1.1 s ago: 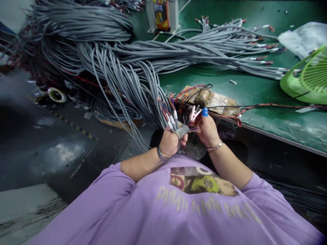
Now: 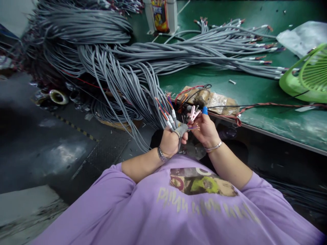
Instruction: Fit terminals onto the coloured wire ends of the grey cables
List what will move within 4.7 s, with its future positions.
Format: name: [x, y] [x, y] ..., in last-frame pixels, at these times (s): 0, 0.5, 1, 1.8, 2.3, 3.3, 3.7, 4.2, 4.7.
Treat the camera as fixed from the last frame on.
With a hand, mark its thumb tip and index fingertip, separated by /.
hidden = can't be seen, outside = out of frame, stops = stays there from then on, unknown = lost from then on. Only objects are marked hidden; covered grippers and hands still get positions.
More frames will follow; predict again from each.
bunch of grey cables with coloured wire ends: [171, 120] [173, 120] [170, 124] [175, 126] [171, 127] [170, 124] [169, 124] [170, 125] [174, 115]
left hand: [189, 124]/[184, 130] [190, 122]/[185, 129] [188, 127]/[183, 134] [192, 131]/[187, 134] [187, 133]/[183, 135] [186, 127]/[183, 131] [186, 128]/[181, 131] [186, 129]/[181, 133] [188, 127]/[184, 128]
right hand: [203, 103]/[193, 112] [203, 101]/[190, 111] [209, 107]/[189, 117] [195, 133]/[192, 131] [183, 127]/[187, 130] [186, 128]/[189, 130] [188, 128]/[190, 130] [189, 125]/[194, 127] [203, 107]/[194, 116]

